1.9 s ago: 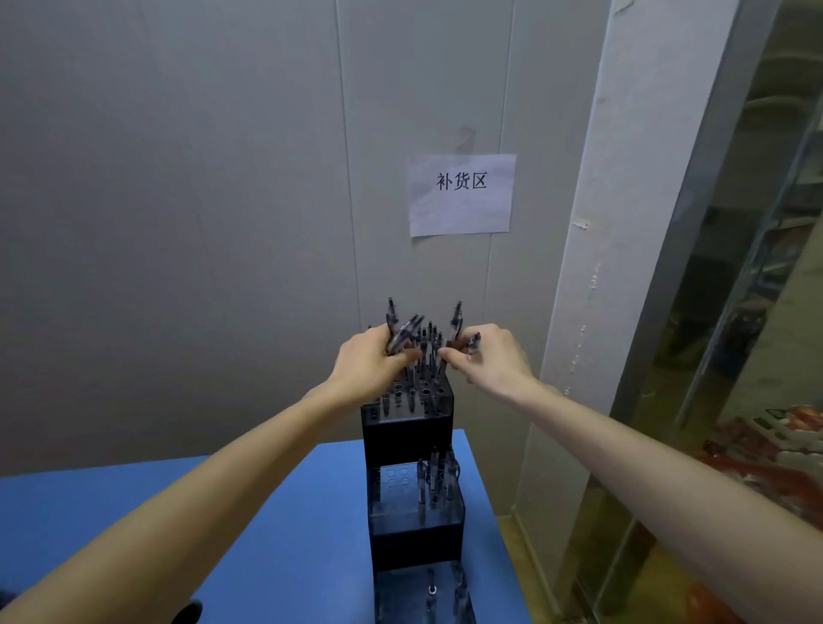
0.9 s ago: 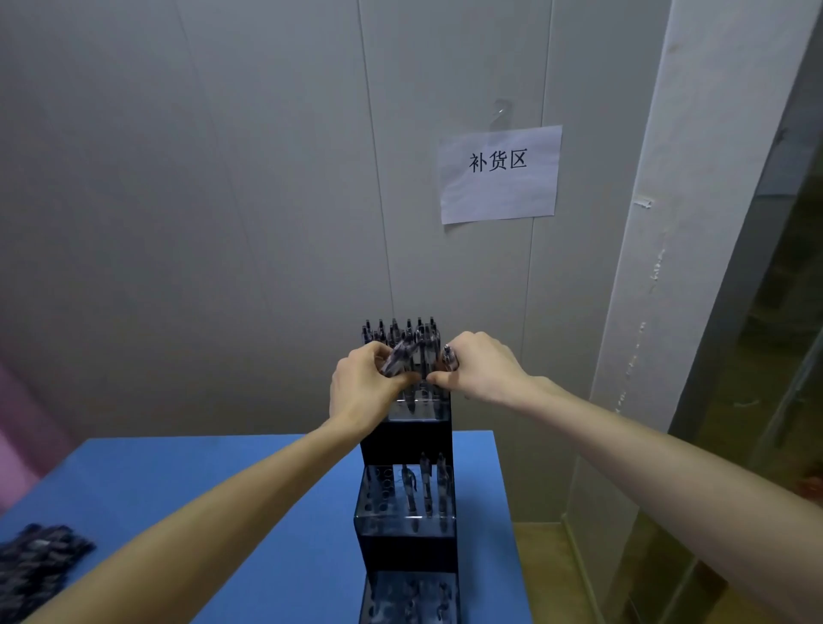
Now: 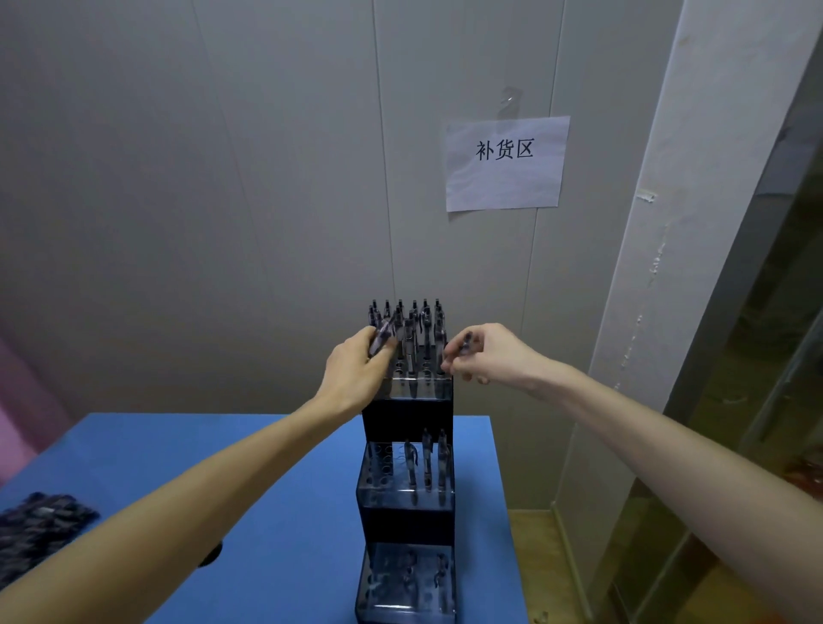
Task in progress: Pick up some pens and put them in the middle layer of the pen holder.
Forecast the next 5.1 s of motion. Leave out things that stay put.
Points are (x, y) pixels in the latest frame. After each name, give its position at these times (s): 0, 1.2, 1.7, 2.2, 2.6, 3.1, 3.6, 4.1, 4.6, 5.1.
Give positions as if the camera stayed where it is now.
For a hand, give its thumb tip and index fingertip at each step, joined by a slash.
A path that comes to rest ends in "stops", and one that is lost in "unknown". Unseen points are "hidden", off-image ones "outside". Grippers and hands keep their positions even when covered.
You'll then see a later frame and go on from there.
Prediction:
bunch of black pens: (379, 341) (339, 320) (342, 313) (366, 317) (374, 317) (385, 321) (387, 323) (388, 323) (351, 309) (379, 320)
bunch of black pens: (463, 346) (433, 311) (424, 303) (427, 309) (427, 308) (424, 317) (422, 329) (427, 331) (425, 330) hidden
left hand: (389, 335)/(378, 358) (355, 302)/(370, 331) (372, 316)/(364, 321) (396, 329)/(373, 340) (400, 324)/(381, 329) (397, 322)/(390, 291) (397, 317)/(390, 304) (404, 331)/(384, 326) (365, 301)/(363, 307) (384, 317)/(368, 313)
right hand: (453, 366)/(450, 360) (426, 314)/(431, 326) (416, 303)/(429, 306) (421, 306)/(425, 301) (417, 296)/(426, 299) (423, 308)/(427, 315) (423, 326)/(436, 333) (430, 328)/(448, 337) (429, 313)/(430, 316) (385, 298)/(385, 305)

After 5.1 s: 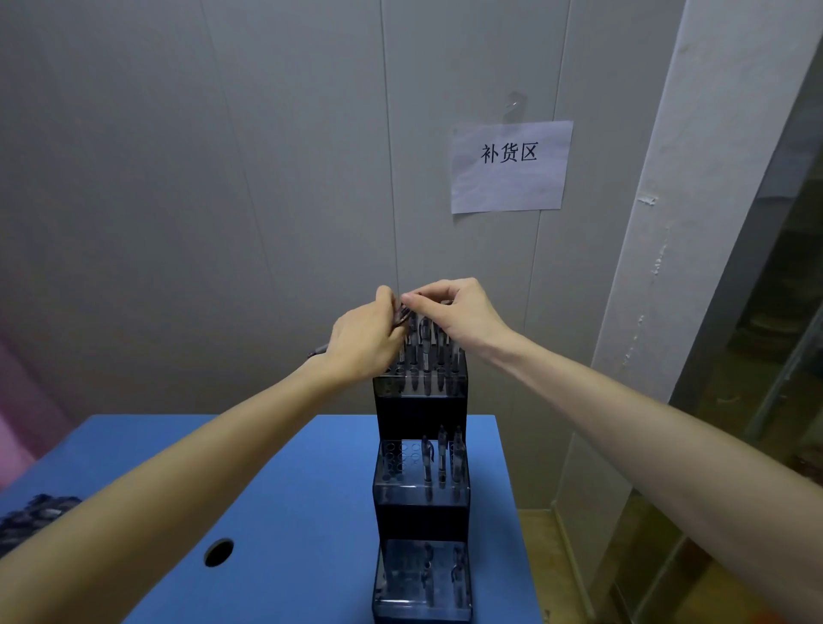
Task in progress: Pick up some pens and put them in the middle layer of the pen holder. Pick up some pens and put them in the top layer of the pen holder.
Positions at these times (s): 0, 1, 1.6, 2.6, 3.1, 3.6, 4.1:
bunch of black pens: (396, 319) (379, 315) (385, 316) (381, 326) (387, 341) hidden hidden
left hand: (401, 316)/(385, 312) (396, 286)/(389, 286) (388, 297)/(389, 286) (382, 308)/(385, 296) (391, 335)/(390, 328) (374, 366)/(357, 341) (95, 522)/(60, 498)
right hand: (405, 297)/(404, 304) (403, 284)/(416, 297) (403, 323)/(408, 307) (407, 325)/(409, 308) (406, 324)/(410, 309) (410, 329)/(408, 310) (209, 453)/(217, 393)

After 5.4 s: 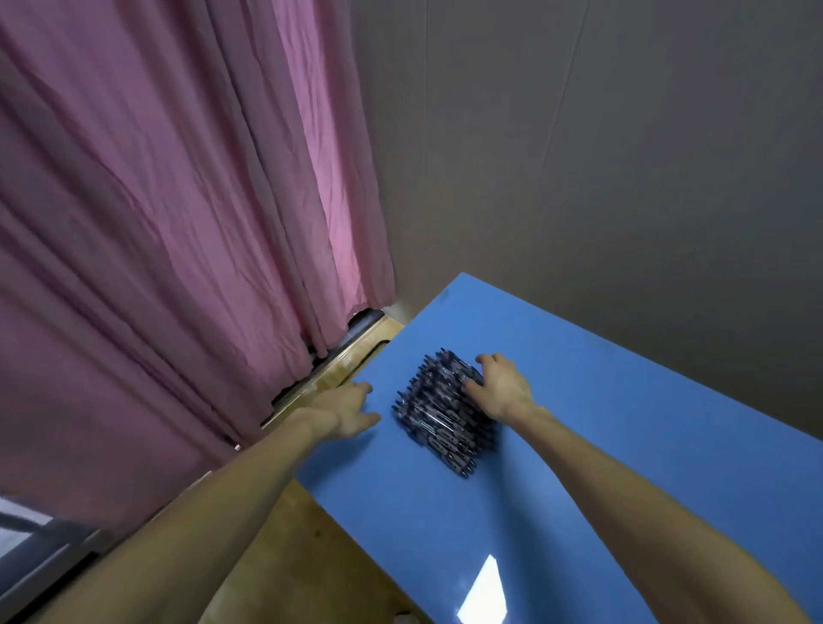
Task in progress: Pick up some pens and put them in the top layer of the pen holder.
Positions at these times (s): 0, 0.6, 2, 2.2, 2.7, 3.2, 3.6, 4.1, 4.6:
bunch of black pens: hidden hidden hidden hidden (479, 365) (487, 366) (495, 364) (507, 368) (509, 367)
bunch of black pens: hidden hidden (488, 357) (490, 358) (507, 362) (520, 366) (528, 369) (542, 377) (556, 386)
left hand: (378, 412)/(366, 385) (426, 369)/(414, 348) (457, 357)/(446, 347) (456, 359)/(453, 349) (468, 362)/(473, 350) (476, 360)/(473, 335) (498, 351)/(478, 333) (514, 368)/(497, 341) (508, 359)/(504, 351)
right hand: (468, 379)/(481, 362) (471, 376)/(484, 384) (486, 371)/(501, 362) (483, 370)/(503, 362) (501, 371)/(521, 363) (515, 374)/(532, 366) (521, 375)/(542, 376) (535, 368)/(552, 371) (548, 380)/(567, 383)

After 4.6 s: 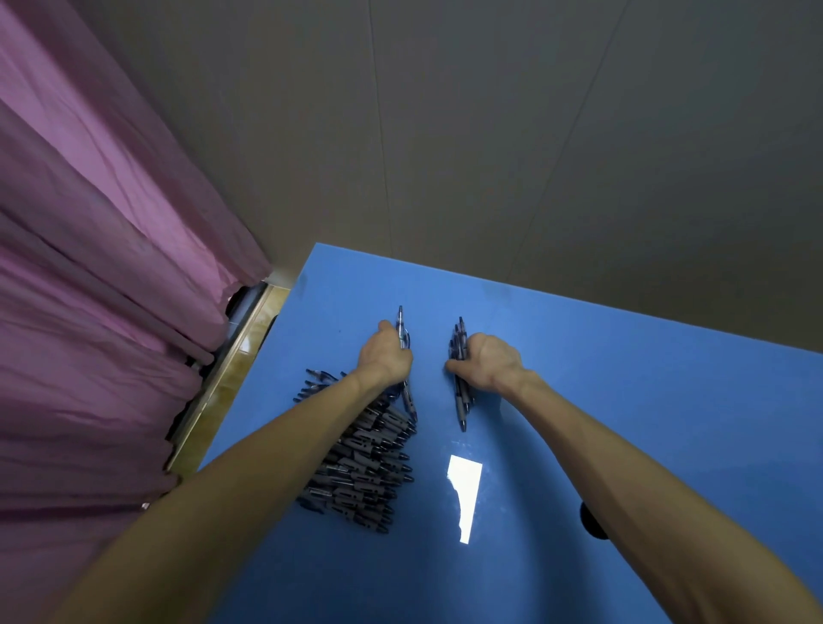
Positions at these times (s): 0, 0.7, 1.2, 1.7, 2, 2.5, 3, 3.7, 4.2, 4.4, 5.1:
bunch of black pens: (404, 360) (380, 358) (376, 383) outside outside outside outside outside outside outside outside
bunch of black pens: (460, 369) (468, 378) (520, 420) outside outside hidden hidden outside outside outside outside
left hand: (400, 351)/(392, 341) (377, 339)/(378, 339) (378, 361)/(396, 378) outside outside outside outside outside outside outside outside
right hand: (451, 362)/(471, 362) (461, 372)/(477, 393) (511, 410)/(532, 423) outside outside unknown

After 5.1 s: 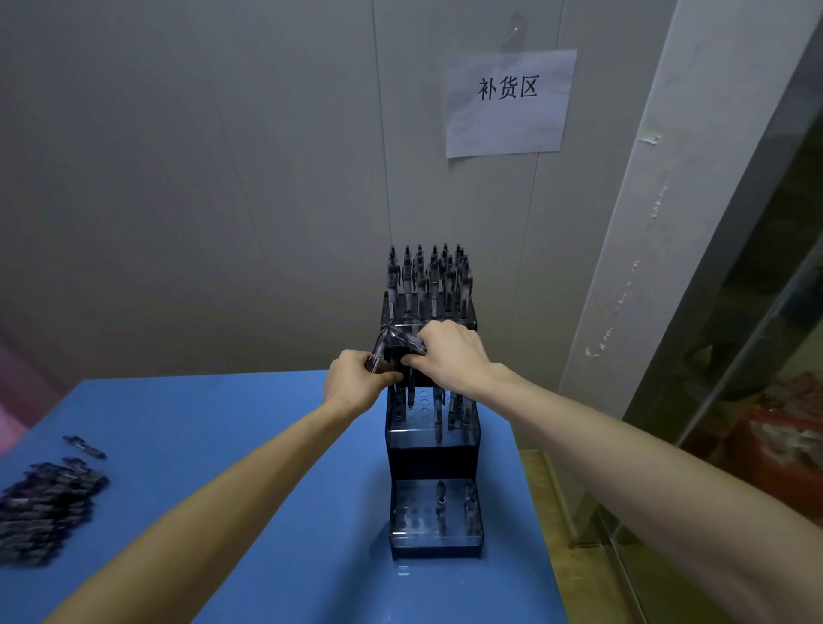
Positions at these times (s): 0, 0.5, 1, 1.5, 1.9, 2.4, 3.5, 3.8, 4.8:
bunch of black pens: (379, 355) (369, 359) (340, 353) (343, 371) (380, 356) (381, 356) (399, 351) (399, 355) (376, 370)
bunch of black pens: (411, 346) (406, 348) (404, 348) (405, 348) (443, 321) (434, 334) (423, 348) (425, 350) (457, 331)
left hand: (400, 374)/(389, 382) (390, 357)/(359, 381) (347, 339)/(340, 365) (350, 349)/(355, 353) (385, 340)/(382, 338) (388, 346)/(379, 345) (407, 356)/(400, 354) (406, 357)/(399, 355) (379, 330)/(381, 331)
right hand: (403, 356)/(429, 359) (401, 353)/(426, 358) (401, 353)/(427, 358) (393, 354)/(423, 358) (426, 311)/(437, 346) (411, 316)/(421, 326) (415, 351)/(432, 357) (419, 360)/(439, 359) (449, 294)/(449, 313)

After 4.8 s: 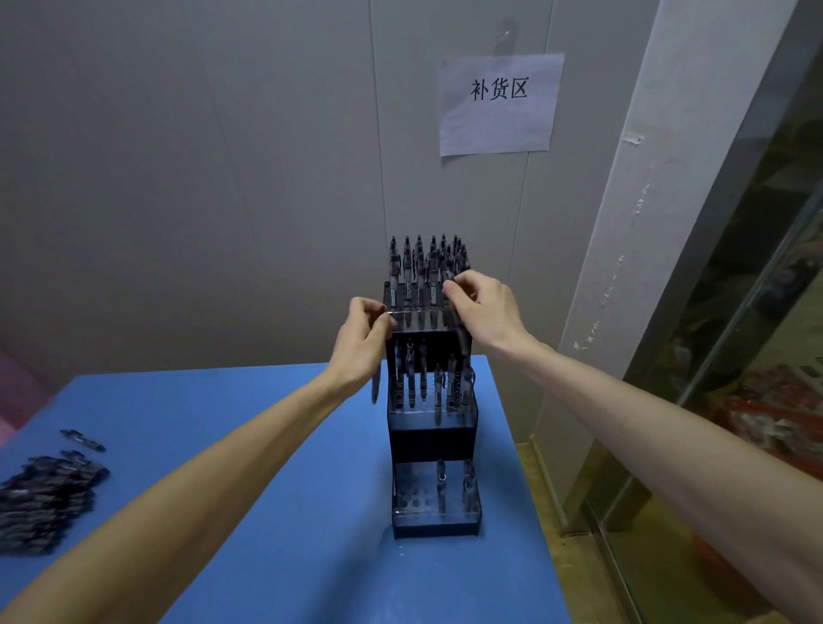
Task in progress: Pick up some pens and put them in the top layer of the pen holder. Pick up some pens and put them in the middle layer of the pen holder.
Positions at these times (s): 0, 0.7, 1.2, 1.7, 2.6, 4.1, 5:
bunch of black pens: (379, 354) (391, 352) (395, 358) (399, 367) (399, 369) hidden hidden
bunch of black pens: (457, 315) (442, 350) (440, 353) (437, 363) (437, 367) hidden hidden
left hand: (382, 315)/(383, 317) (401, 329)/(386, 326) (402, 337)/(387, 334) (407, 351)/(387, 349) (408, 368)/(392, 356) outside (20, 460)/(7, 460)
right hand: (449, 280)/(449, 299) (437, 325)/(441, 332) (436, 327)/(439, 332) (436, 337)/(444, 348) (428, 348)/(452, 366) (31, 482)/(48, 425) (67, 438)/(84, 431)

